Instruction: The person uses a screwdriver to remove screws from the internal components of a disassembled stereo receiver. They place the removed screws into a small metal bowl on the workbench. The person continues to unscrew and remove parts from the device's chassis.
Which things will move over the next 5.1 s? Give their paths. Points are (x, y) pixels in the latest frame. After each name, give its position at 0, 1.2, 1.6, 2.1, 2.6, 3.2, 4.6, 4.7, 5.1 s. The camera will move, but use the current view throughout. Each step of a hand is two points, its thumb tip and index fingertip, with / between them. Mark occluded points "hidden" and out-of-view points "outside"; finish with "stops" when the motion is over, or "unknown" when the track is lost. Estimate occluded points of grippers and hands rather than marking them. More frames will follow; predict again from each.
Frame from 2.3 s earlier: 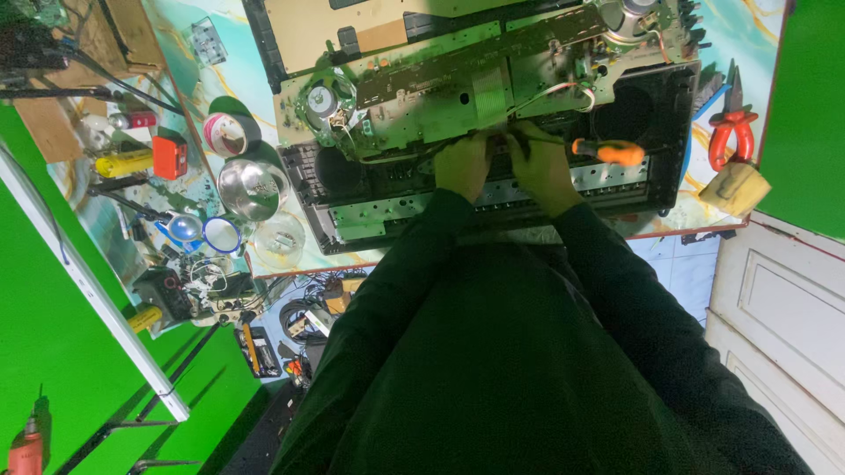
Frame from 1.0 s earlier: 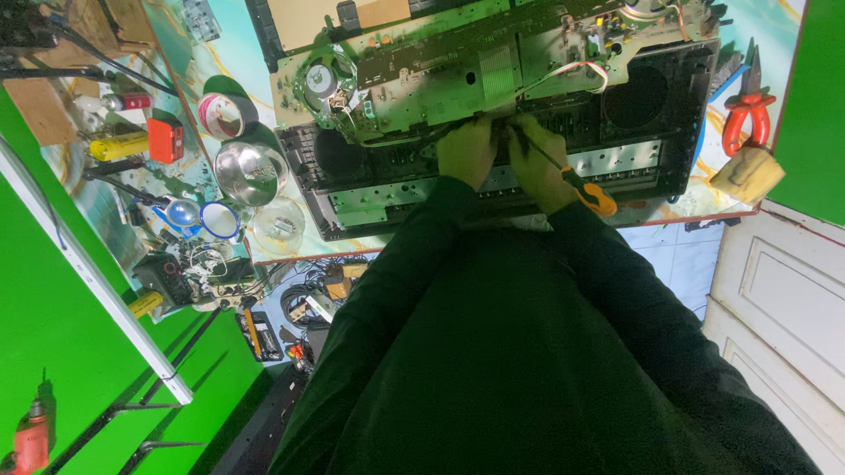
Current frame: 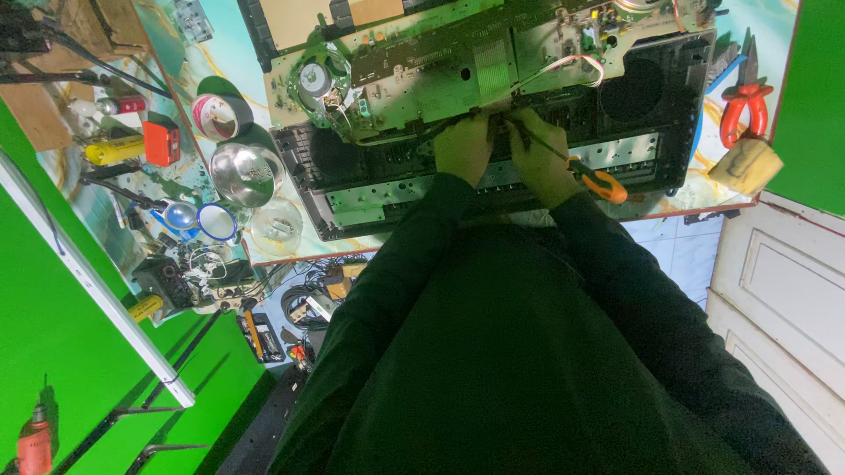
orange-handled screwdriver: (576, 166) (563, 115) (530, 119) (522, 115) (526, 118) (520, 110) (536, 114) (530, 123) (519, 122)
left hand: (485, 136)/(481, 123) (558, 142)/(568, 99) (519, 133)/(524, 92) (513, 131)/(517, 98) (527, 129)/(528, 95) (525, 120)/(527, 85) (528, 122)/(542, 91) (533, 129)/(536, 95) (534, 128)/(546, 102)
right hand: (510, 124)/(510, 115) (509, 125)/(509, 100) (539, 145)/(545, 113) (520, 135)/(531, 108) (524, 131)/(532, 104) (525, 116)/(526, 91) (551, 125)/(542, 93) (547, 134)/(536, 95) (536, 132)/(528, 102)

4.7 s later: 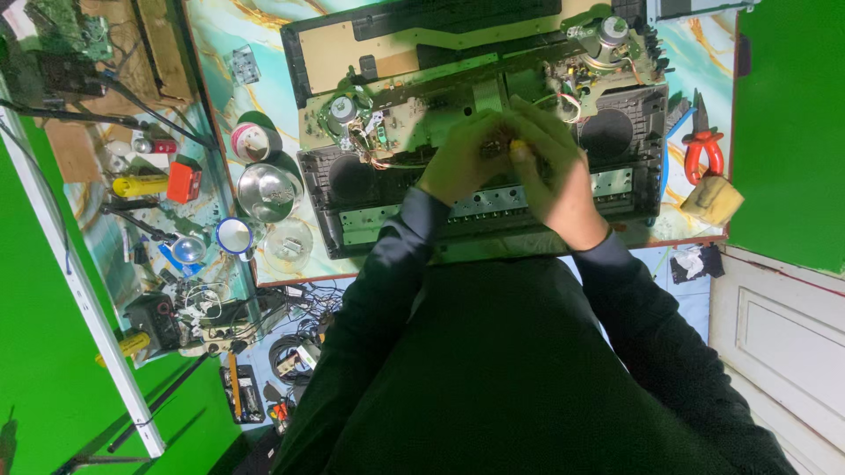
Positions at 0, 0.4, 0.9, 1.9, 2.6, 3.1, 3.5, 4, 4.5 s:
orange-handled screwdriver: (515, 144) (507, 143) (517, 127) (513, 131) (512, 147) (523, 128) (521, 139) (529, 147) (536, 154)
left hand: (519, 155)/(520, 128) (520, 153)/(528, 132) (517, 143)/(523, 126) (517, 155)/(531, 114) (515, 160)/(528, 120) (513, 143)/(523, 116) (519, 157)/(531, 130) (532, 163)/(542, 136) (553, 165)/(540, 145)
right hand: (528, 146)/(517, 112) (519, 147)/(512, 120) (528, 129)/(526, 114) (517, 131)/(512, 108) (511, 149)/(516, 123) (532, 126)/(526, 108) (525, 142)/(532, 93) (526, 151)/(524, 98) (513, 153)/(504, 140)

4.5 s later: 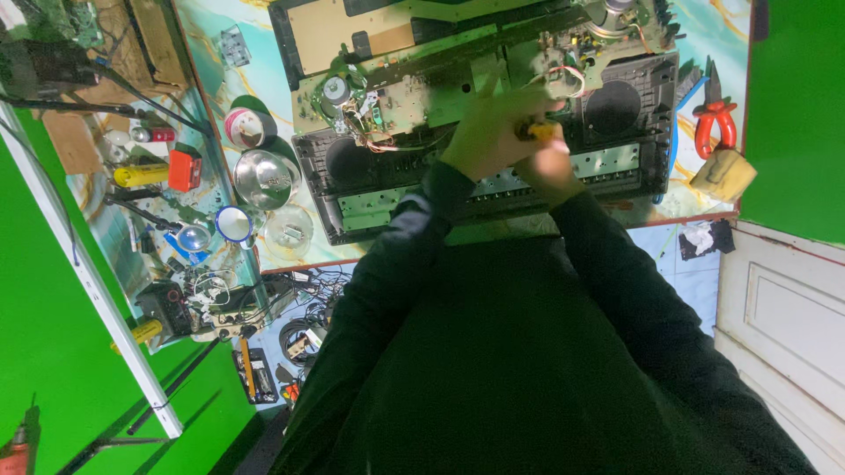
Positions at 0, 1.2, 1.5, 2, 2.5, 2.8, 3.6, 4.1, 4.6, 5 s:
orange-handled screwdriver: (539, 132) (555, 107) (557, 102) (558, 111) (560, 117) (554, 109) (572, 135) (567, 135) (572, 135) (575, 133)
left hand: (556, 144)/(543, 122) (472, 159)/(482, 158) (474, 162)/(483, 158) (475, 163)/(481, 155) (488, 145)/(483, 134) (489, 146)/(481, 130) (486, 136)/(495, 110) (492, 131)/(499, 110) (489, 139)/(487, 135) (488, 132)/(493, 107)

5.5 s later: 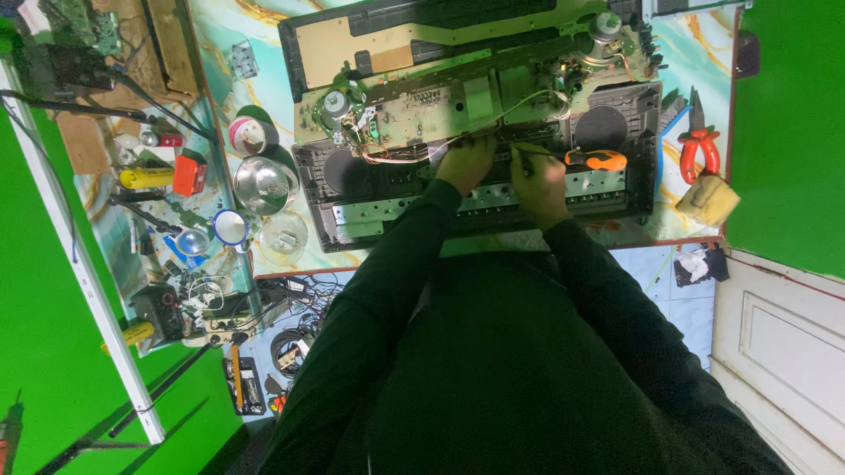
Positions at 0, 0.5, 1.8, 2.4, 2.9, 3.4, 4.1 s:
orange-handled screwdriver: (572, 158) (573, 159) (461, 199) (445, 298) (520, 292) (536, 256) (530, 245)
left hand: (477, 152)/(484, 129) (479, 156)/(487, 136) (468, 259)/(474, 262) (479, 325)/(491, 325) (526, 322)/(532, 319) (538, 293)/(540, 295) (534, 282)/(537, 271)
right hand: (515, 155)/(516, 148) (514, 156)/(516, 149) (479, 270)/(484, 264) (503, 338)/(504, 325) (550, 308)/(552, 297) (566, 308)/(564, 301) (548, 296)/(548, 291)

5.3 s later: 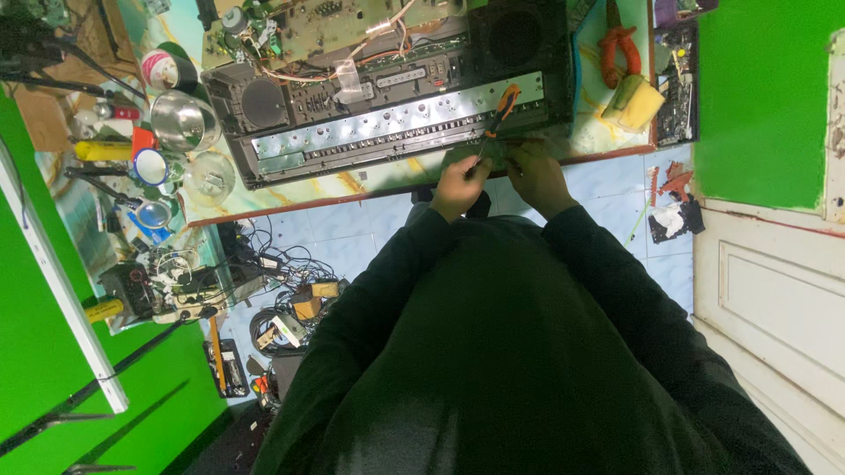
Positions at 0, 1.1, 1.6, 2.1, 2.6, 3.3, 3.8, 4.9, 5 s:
orange-handled screwdriver: (490, 132) (512, 142) (556, 145) (478, 108) (466, 111) (466, 53) (453, 72) (450, 70) (446, 69)
left hand: (489, 164)/(489, 168) (481, 169)/(485, 162) (486, 181)/(492, 168) (391, 140)/(397, 126) (359, 105)/(363, 98) (362, 78)/(352, 77) (375, 70)/(364, 71) (387, 70)/(374, 71) (387, 69)/(374, 71)
right hand: (508, 165)/(510, 158) (510, 164)/(510, 153) (506, 172)/(502, 164) (406, 137)/(401, 124) (373, 103)/(368, 97) (392, 58)/(393, 52) (392, 64)/(395, 59) stops

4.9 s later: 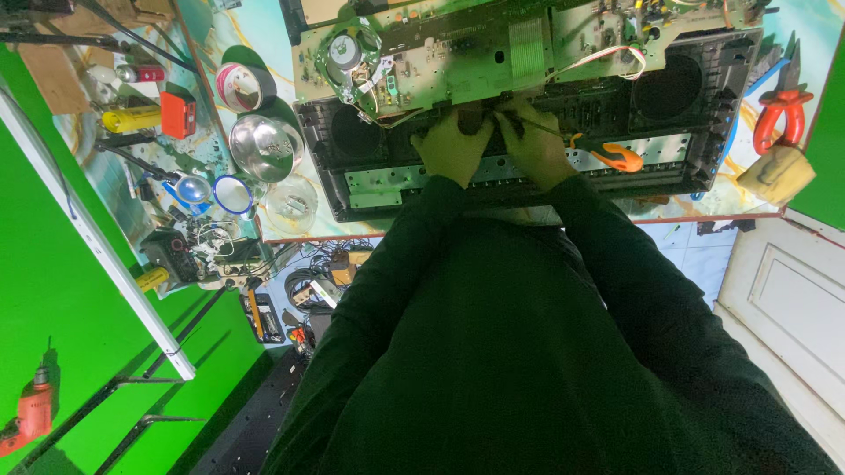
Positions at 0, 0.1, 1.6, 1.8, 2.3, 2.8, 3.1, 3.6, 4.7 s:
orange-handled screwdriver: (577, 141) (573, 141) (508, 99) (498, 79) (493, 90) (503, 92) (511, 94) (515, 117) (498, 146)
left hand: (494, 120)/(471, 109) (495, 120)/(471, 108) (487, 143)/(453, 107) (483, 136)/(458, 116) (515, 99)/(494, 100) (497, 104)/(503, 77) (502, 117)/(512, 69) (510, 126)/(510, 79) (496, 150)/(502, 105)
right hand: (500, 117)/(501, 109) (500, 116)/(500, 108) (494, 111)/(497, 108) (493, 114)/(493, 97) (515, 117)/(515, 109) (495, 124)/(514, 94) (506, 113)/(515, 88) (521, 125)/(521, 107) (504, 161)/(513, 144)

